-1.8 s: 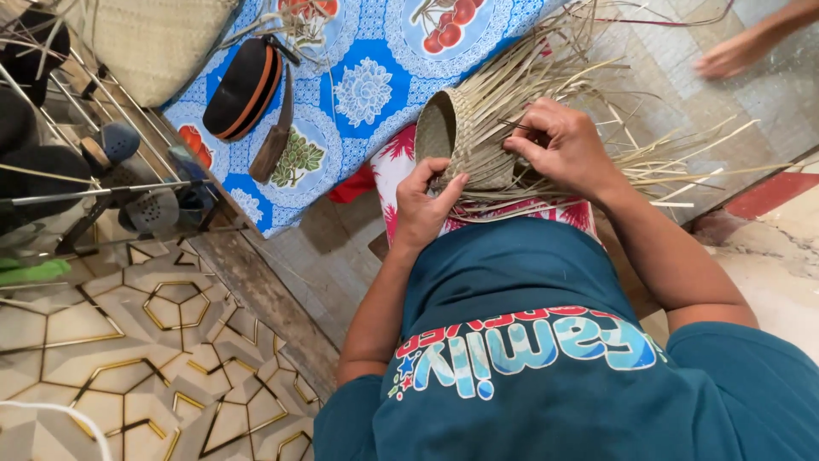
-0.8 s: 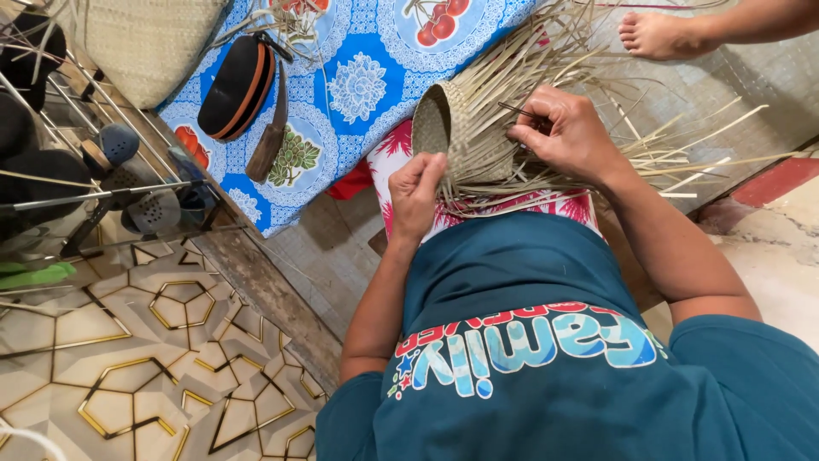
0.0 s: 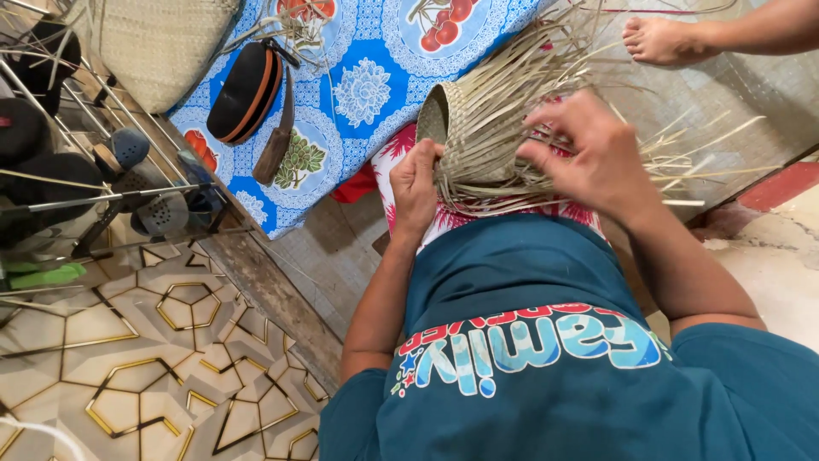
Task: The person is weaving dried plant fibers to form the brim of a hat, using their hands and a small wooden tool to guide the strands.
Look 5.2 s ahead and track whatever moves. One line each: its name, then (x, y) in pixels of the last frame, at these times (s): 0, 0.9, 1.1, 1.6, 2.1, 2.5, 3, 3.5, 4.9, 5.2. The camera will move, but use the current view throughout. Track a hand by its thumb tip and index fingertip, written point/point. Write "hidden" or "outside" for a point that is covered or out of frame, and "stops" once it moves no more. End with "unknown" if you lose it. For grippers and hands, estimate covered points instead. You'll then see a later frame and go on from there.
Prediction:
wooden-handled metal weaving tool: (553, 143) (576, 151) (581, 153) (580, 145) (570, 139) (561, 137) (543, 143) stops
left hand: (426, 143)/(451, 161) (451, 169)/(456, 138) (445, 169)/(452, 142) (445, 163)/(454, 148) (445, 164)/(455, 152) (447, 162)/(457, 157) (446, 159)/(458, 157) (442, 171)/(435, 141) (442, 160)/(433, 141) (459, 174)/(454, 152)
right hand: (517, 147)/(527, 123) (465, 220)/(463, 210) (507, 156)/(491, 136) (526, 155)/(498, 153) (524, 149)/(496, 154) (509, 148)/(486, 159) (483, 155)/(487, 158) (483, 150)/(487, 141) (484, 157)/(491, 147) (484, 158)/(489, 147)

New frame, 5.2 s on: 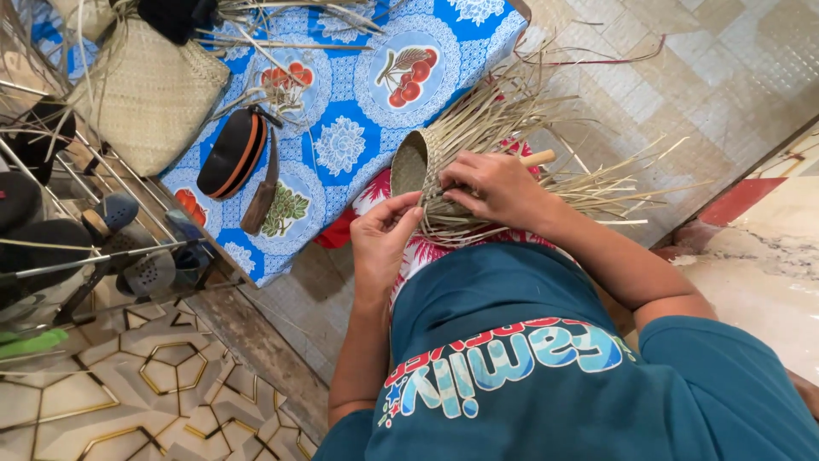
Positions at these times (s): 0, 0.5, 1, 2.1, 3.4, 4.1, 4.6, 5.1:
wooden-handled metal weaving tool: (493, 175) (488, 177) (488, 177) (494, 177) (497, 175) (496, 177) (500, 174) (509, 172)
left hand: (426, 212)/(419, 193) (401, 199)/(397, 171) (410, 208)/(410, 197) (417, 209)/(421, 199) (431, 209)/(425, 207) (426, 206)/(410, 189) (430, 208)/(426, 198) (421, 202)/(424, 200)
right hand: (447, 196)/(450, 186) (452, 194)/(448, 185) (455, 196)/(451, 187) (455, 195)/(456, 187) (459, 190)/(460, 186) (461, 194)/(461, 194) (462, 192)/(452, 191) (481, 180)/(444, 189)

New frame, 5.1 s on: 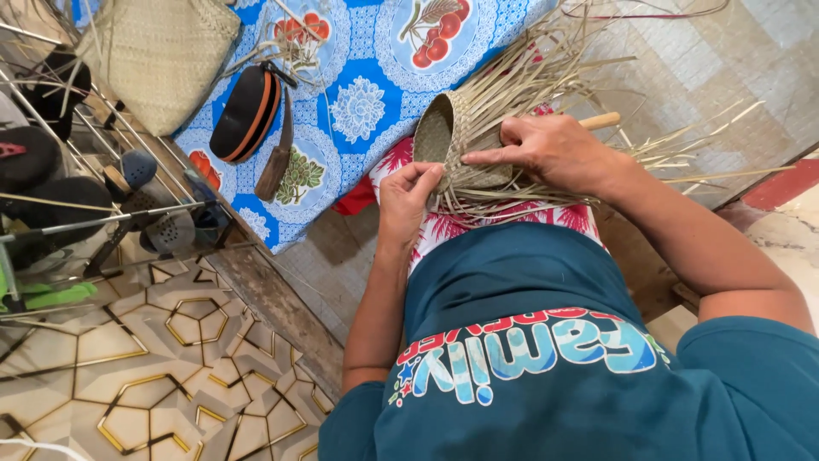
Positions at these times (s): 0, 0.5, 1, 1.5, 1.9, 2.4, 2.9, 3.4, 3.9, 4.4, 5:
wooden-handled metal weaving tool: (540, 140) (551, 137) (566, 131) (569, 132) (569, 138) (590, 127) (782, 65) (539, 139) (527, 139) stops
left hand: (441, 170)/(444, 168) (439, 166)/(445, 163) (437, 166)/(445, 162) (450, 162)/(454, 167) (442, 163)/(445, 178) (460, 171)/(446, 193) (445, 171)/(430, 205) (447, 175)/(447, 192) (384, 174)/(427, 169) (396, 164)/(431, 149) (405, 160)/(436, 154)
right hand: (507, 148)/(466, 156) (515, 146)/(473, 149) (541, 137)/(499, 135) (542, 137)/(498, 136) (542, 140)/(498, 140) (553, 140)/(590, 64) (732, 65)/(762, 37) (513, 140)/(526, 121) (516, 144)/(515, 134) stops

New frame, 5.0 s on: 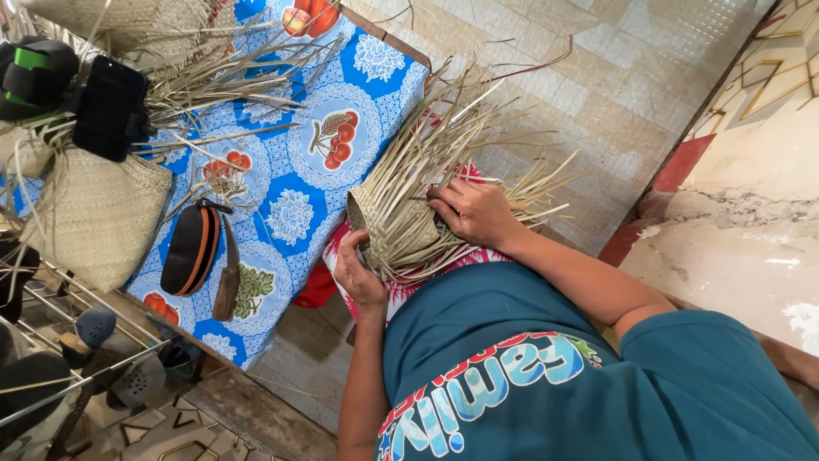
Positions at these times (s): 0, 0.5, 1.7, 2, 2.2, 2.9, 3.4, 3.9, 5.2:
partly woven straw hat with loose strands: (394, 222) (395, 219) (407, 212) (402, 213) (404, 213) (403, 205) (429, 247) (529, 132) (367, 244)
wooden-handled metal weaving tool: (442, 196) (440, 196) (458, 193) (450, 195) (456, 189) (449, 228) (472, 262) (502, 307) (424, 218)
left hand: (343, 246)/(371, 231) (345, 244)/(373, 232) (332, 249)/(370, 234) (385, 242)/(391, 251) (383, 240)/(388, 253) (384, 244)/(387, 247) (391, 296)/(396, 304) (524, 139)/(540, 126) (311, 233)/(329, 238)
right hand: (434, 203)/(431, 195) (434, 201)/(431, 195) (448, 200)/(445, 193) (442, 201)/(441, 194) (451, 192)/(445, 184) (403, 244)/(383, 218) (473, 312)/(456, 246) (463, 377)/(452, 343) (381, 234)/(366, 209)

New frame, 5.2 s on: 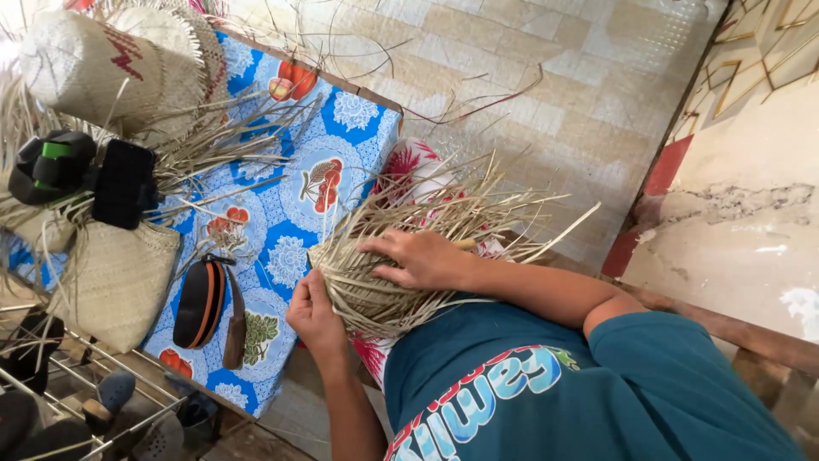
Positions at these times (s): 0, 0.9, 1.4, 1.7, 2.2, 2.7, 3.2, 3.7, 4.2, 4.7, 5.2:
partly woven straw hat with loose strands: (365, 279) (368, 273) (373, 261) (360, 282) (356, 288) (364, 274) (367, 280) (357, 279) (345, 288) stops
wooden-handled metal weaving tool: (416, 250) (410, 250) (407, 251) (407, 265) (407, 288) (435, 382) (433, 268) (411, 258) (396, 257) (397, 233) (390, 232)
left hand: (312, 274)/(330, 278) (331, 290)/(337, 285) (334, 273)/(347, 260) (330, 298)/(333, 288) (338, 312)/(336, 301) (340, 302)/(341, 293) (343, 312)/(350, 302) (337, 305)/(349, 301) (319, 313)/(335, 298) (326, 306)/(343, 296) (325, 309)/(340, 298)
right hand: (376, 268)/(361, 247) (392, 271)/(373, 257) (392, 266)/(388, 255) (367, 308)/(368, 301) (370, 318)/(379, 308) (431, 424)/(426, 414) (402, 294)/(371, 295) (388, 280)/(366, 291) (371, 276)/(357, 292) (366, 267)/(367, 279) (365, 275)/(364, 282)

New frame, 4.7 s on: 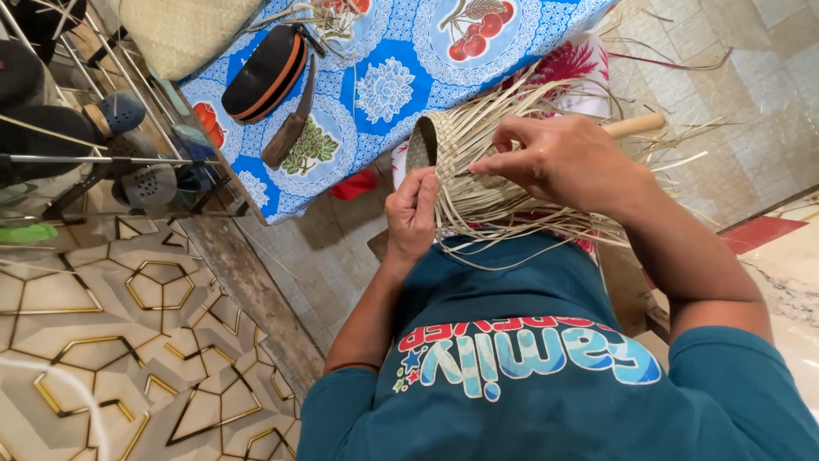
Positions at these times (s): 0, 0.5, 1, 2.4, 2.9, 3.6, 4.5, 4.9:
wooden-handled metal weaving tool: (563, 147) (555, 141) (553, 133) (544, 135) (536, 143) (534, 148) (547, 144) (546, 150)
left hand: (430, 174)/(451, 175) (428, 176)/(448, 175) (428, 178)/(446, 179) (432, 174)/(442, 188) (439, 178)/(447, 195) (448, 190)/(442, 155) (379, 151)/(385, 147) (270, 113)/(280, 104)
right hand: (500, 161)/(490, 174) (493, 169)/(484, 174) (489, 160)/(484, 162) (477, 167)/(471, 172) (474, 177)/(477, 176) (473, 172)/(482, 163) (485, 173)/(492, 160) (486, 183)/(495, 173)

